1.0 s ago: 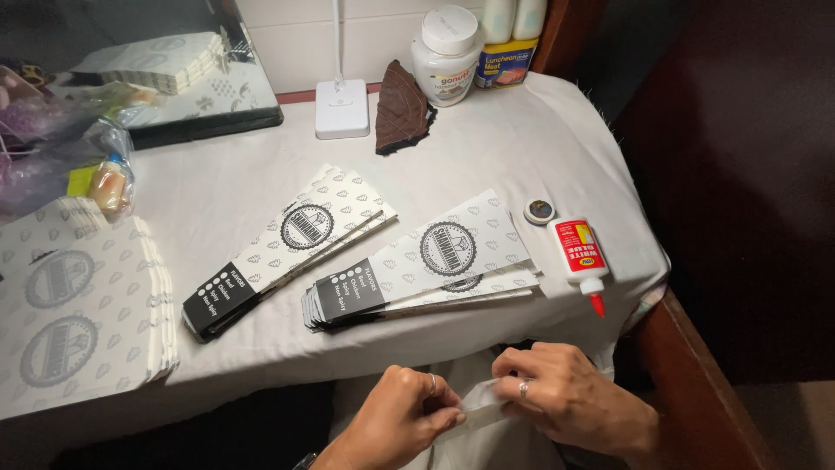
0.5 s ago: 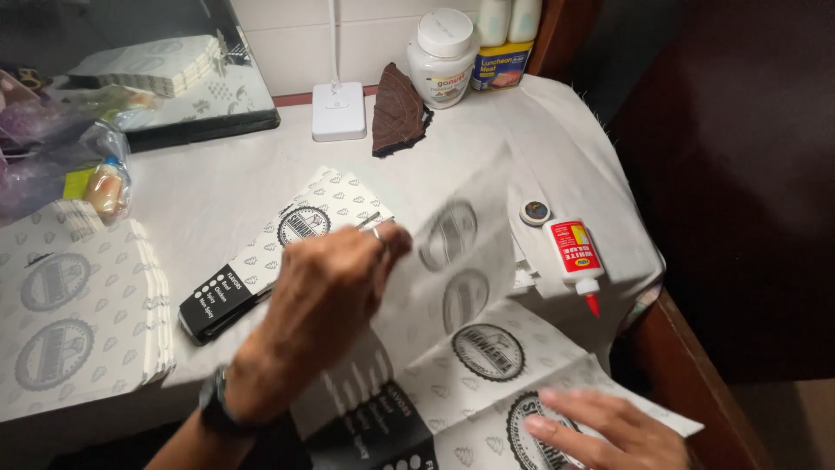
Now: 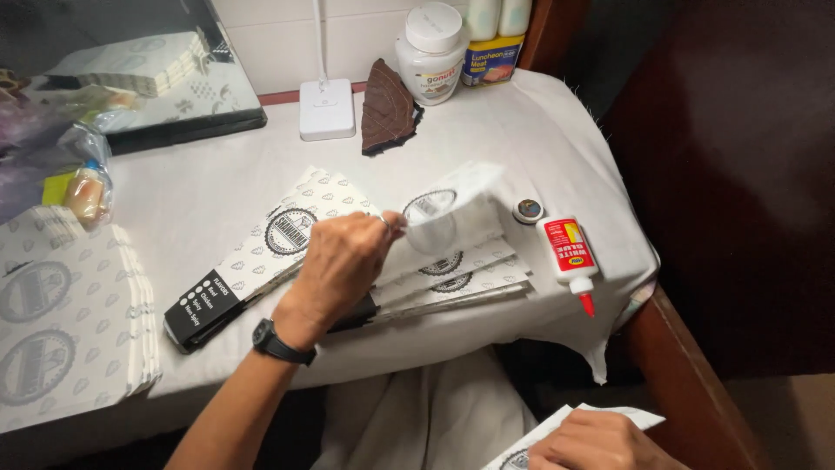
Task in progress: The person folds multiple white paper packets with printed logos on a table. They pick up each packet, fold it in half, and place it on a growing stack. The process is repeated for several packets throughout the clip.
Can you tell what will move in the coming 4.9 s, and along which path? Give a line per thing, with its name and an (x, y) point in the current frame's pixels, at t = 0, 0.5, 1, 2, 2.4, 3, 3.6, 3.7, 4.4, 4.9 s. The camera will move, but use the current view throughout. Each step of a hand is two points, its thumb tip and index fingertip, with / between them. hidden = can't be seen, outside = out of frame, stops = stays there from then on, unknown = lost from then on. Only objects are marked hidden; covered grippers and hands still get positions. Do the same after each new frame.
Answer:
bunch of printed paper wrappers: (548, 446) (459, 420) (460, 404) (518, 436) (490, 425) (466, 424) (470, 395) (469, 393) (462, 402) (465, 407)
white logo paper wrapper: (415, 238) (407, 258) (407, 258) hidden hidden hidden hidden hidden hidden hidden
left hand: (403, 228)/(395, 227) (441, 330)/(423, 321) (449, 407)/(444, 406) (381, 240)/(377, 249) (416, 272)/(392, 239) (429, 285)/(402, 236) (454, 410)/(449, 413) (456, 404)/(449, 409) (461, 419)/(442, 415) (467, 425)/(437, 422)
right hand: (544, 454)/outside (516, 409)/(520, 419) (490, 391)/(482, 382) (521, 437)/(529, 450) (518, 465)/(512, 441) (499, 430)/(497, 431) (500, 383)/(497, 395) (492, 381)/(489, 389) (478, 393)/(475, 390) (480, 400)/(490, 407)

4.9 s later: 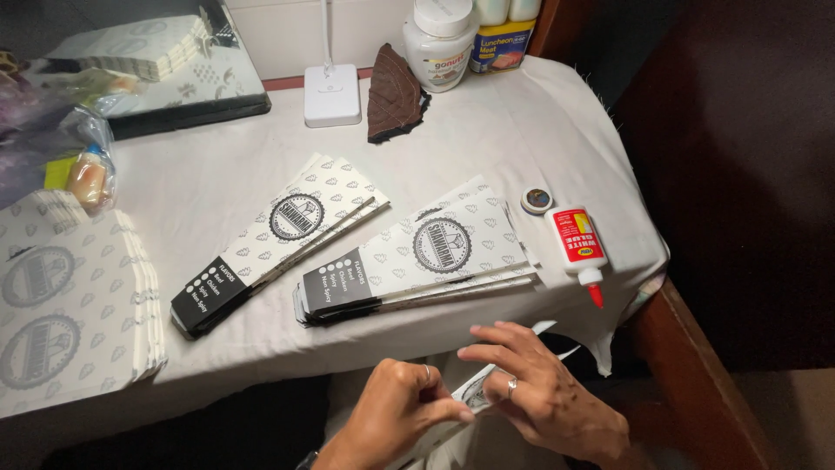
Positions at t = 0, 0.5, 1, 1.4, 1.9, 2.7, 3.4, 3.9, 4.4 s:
bunch of printed paper wrappers: (472, 397) (474, 399) (476, 401) (473, 398) (477, 408) (466, 390) (476, 418) (470, 419) (487, 441)
white logo paper wrapper: (463, 390) (423, 245) (412, 242) (410, 244) (410, 244) hidden hidden hidden hidden
white logo paper wrapper: hidden hidden hidden hidden (468, 388) (412, 235) (409, 236) (409, 236) hidden
white logo paper wrapper: hidden hidden hidden hidden hidden hidden (473, 397) (463, 406) (427, 225)
left hand: (473, 415)/(443, 412) (379, 221)/(347, 241) (441, 292)/(415, 294) (449, 378)/(450, 381) (460, 369)/(441, 374) (436, 286)/(405, 280) (464, 418)/(436, 417) (459, 397)/(438, 404) (387, 193)/(382, 191)

